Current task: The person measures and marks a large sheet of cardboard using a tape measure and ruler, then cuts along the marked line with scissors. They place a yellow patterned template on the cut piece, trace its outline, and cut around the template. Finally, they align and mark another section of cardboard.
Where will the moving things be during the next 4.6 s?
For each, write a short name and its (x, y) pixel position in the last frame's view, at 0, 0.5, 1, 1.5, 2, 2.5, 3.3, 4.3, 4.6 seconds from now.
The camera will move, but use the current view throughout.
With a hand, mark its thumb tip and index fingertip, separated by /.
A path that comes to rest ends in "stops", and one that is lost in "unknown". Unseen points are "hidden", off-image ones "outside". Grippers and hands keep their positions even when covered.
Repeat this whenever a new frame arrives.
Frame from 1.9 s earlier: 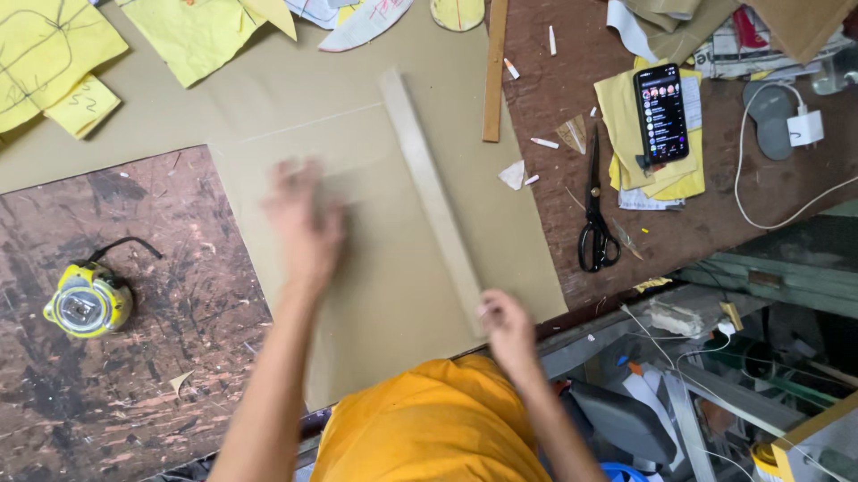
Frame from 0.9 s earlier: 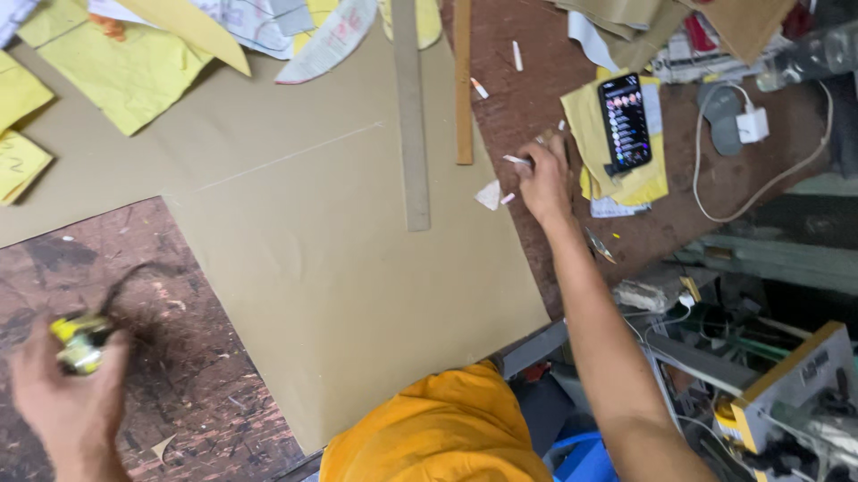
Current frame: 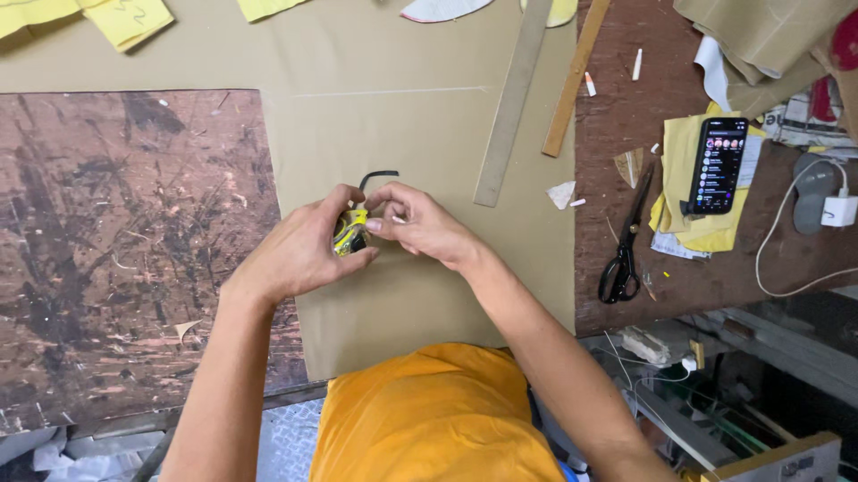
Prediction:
yellow tape measure: (350, 230) (212, 175) (216, 128) (228, 129) (226, 132) (225, 133) (220, 120) stops
white chalk stick: (398, 220) (512, 101) (516, 98) (495, 90) (491, 85) (493, 85) (515, 111) (503, 97) (495, 93)
left hand: (371, 255)/(359, 204) (241, 183)/(239, 156) (228, 126)/(233, 122) (241, 128)/(250, 124) (246, 124)/(250, 124) (248, 124)/(254, 128) (243, 107)/(234, 110) (245, 102)/(241, 107) (252, 104)/(242, 107)
right hand: (369, 226)/(367, 215) (487, 102)/(489, 100) (494, 96)/(497, 95) (477, 89)/(477, 86) (474, 80)/(474, 74) (473, 77)/(473, 71) (502, 119)/(503, 117) (503, 101)/(501, 95) (502, 101)/(497, 98)

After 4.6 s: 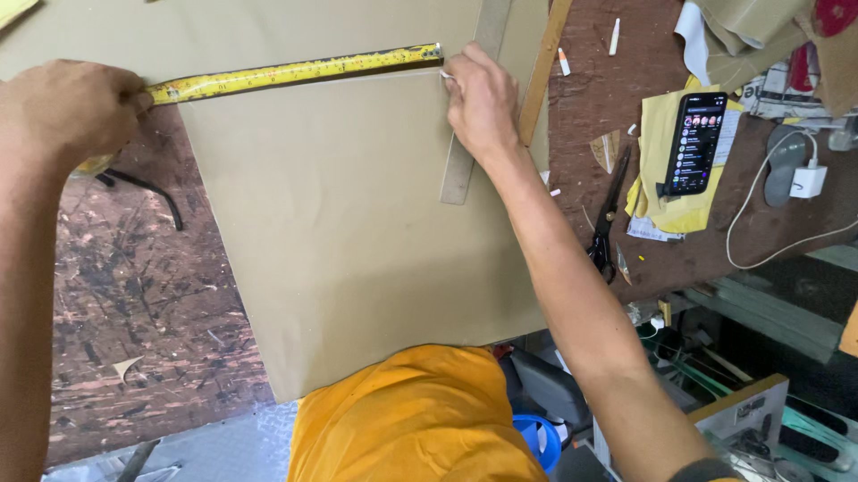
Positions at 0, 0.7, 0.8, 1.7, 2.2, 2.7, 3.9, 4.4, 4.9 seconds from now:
flat metal ruler: (476, 83) (476, 83) (476, 83) (514, 213) (437, 244) (438, 222) (431, 228) (436, 231) (425, 224)
yellow tape measure: (99, 137) (114, 379) (118, 393) (117, 384) stops
white chalk stick: (445, 76) (531, 157) (526, 146) (540, 321) (505, 339) stops
left hand: (136, 101)/(126, 103) (117, 288)/(147, 301) (103, 310)/(138, 321) unknown
right hand: (455, 82)/(449, 79) (465, 178)/(515, 154) (453, 175)/(508, 151) (530, 328)/(529, 314) (480, 359)/(492, 343) (467, 365)/(490, 344) stops

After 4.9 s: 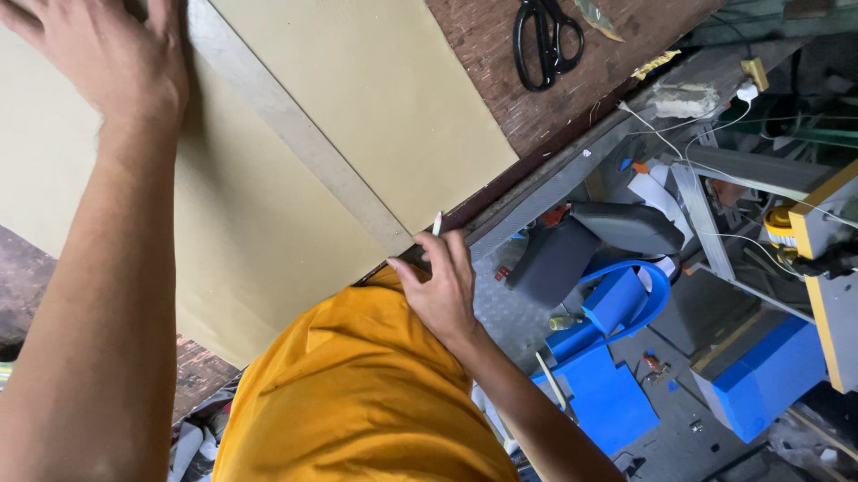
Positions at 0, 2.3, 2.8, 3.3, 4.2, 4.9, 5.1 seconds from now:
flat metal ruler: (291, 120) hidden hidden hidden (60, 263) outside outside
white chalk stick: (437, 224) (385, 207) (426, 230) (464, 252) (444, 232) (390, 223) (401, 212)
right hand: (392, 260)/(417, 236) (402, 220)/(386, 205) (401, 223)/(381, 211) (466, 227)/(456, 238) (425, 245)/(417, 221) (379, 226)/(365, 218) (389, 233)/(379, 210)

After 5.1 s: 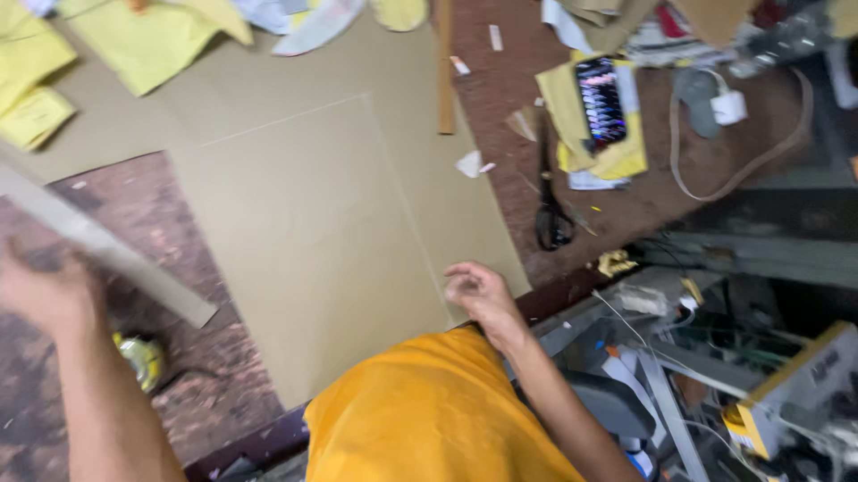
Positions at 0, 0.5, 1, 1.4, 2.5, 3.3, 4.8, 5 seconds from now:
flat metal ruler: (94, 241) (190, 267) stops
white chalk stick: (463, 284) (490, 204) (513, 135) stops
large black scissors: (547, 187) (547, 187) (547, 187) (538, 217) (486, 354) (472, 344) (451, 307) (446, 299)
left hand: (84, 252)/(34, 236) (361, 235)/(348, 208) (358, 241)/(345, 212) (358, 241)/(346, 213) (368, 228)/(353, 205) stops
right hand: (453, 294)/(449, 277) (508, 146)/(509, 120) (526, 230)/(557, 216) (559, 268)/(540, 268) (513, 415)/(494, 405) (490, 408)/(478, 391) (473, 365)/(461, 356) (471, 359)/(459, 351)

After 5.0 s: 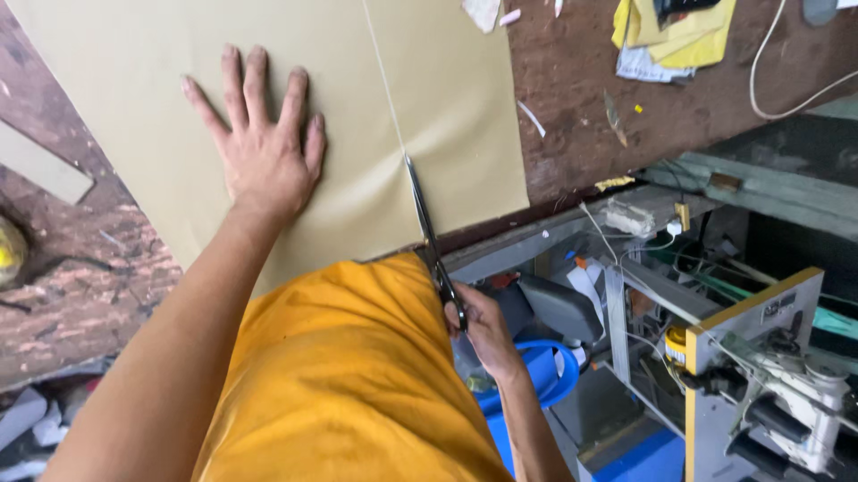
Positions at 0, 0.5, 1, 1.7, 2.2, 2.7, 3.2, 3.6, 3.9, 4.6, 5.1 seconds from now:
large black scissors: (430, 244) (431, 230) (424, 207) (417, 174) (409, 157) (405, 136) (395, 103) (383, 85) (388, 82) (381, 43) (377, 15)
right hand: (450, 306)/(436, 292) (443, 292)/(433, 275) (437, 272)/(430, 256) (433, 249)/(421, 229) (424, 227)/(416, 211) (420, 206)/(411, 190) (413, 181)/(403, 172) (408, 172)/(394, 151) (405, 162)/(396, 145) (399, 119)/(388, 113) (393, 93)/(383, 91)

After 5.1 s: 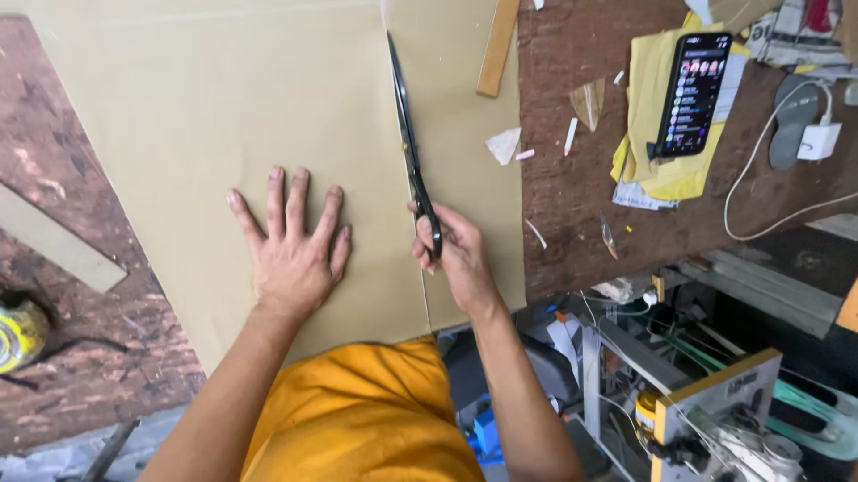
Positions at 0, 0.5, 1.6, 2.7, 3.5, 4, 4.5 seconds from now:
large black scissors: (410, 151) (407, 133) (453, 224) (417, 148) (461, 67) (448, 66) (429, 64)
left hand: (344, 233)/(335, 192) (347, 235)/(337, 193) (342, 236)/(335, 193) (346, 171)/(315, 129) (379, 170)/(361, 128) (387, 170)/(366, 130) (396, 171)/(376, 130)
right hand: (421, 221)/(408, 209) (420, 206)/(407, 194) (466, 289)/(449, 273) (484, 187)/(456, 201) (554, 55)/(518, 56) (541, 55)/(507, 60) (519, 62)/(488, 68)

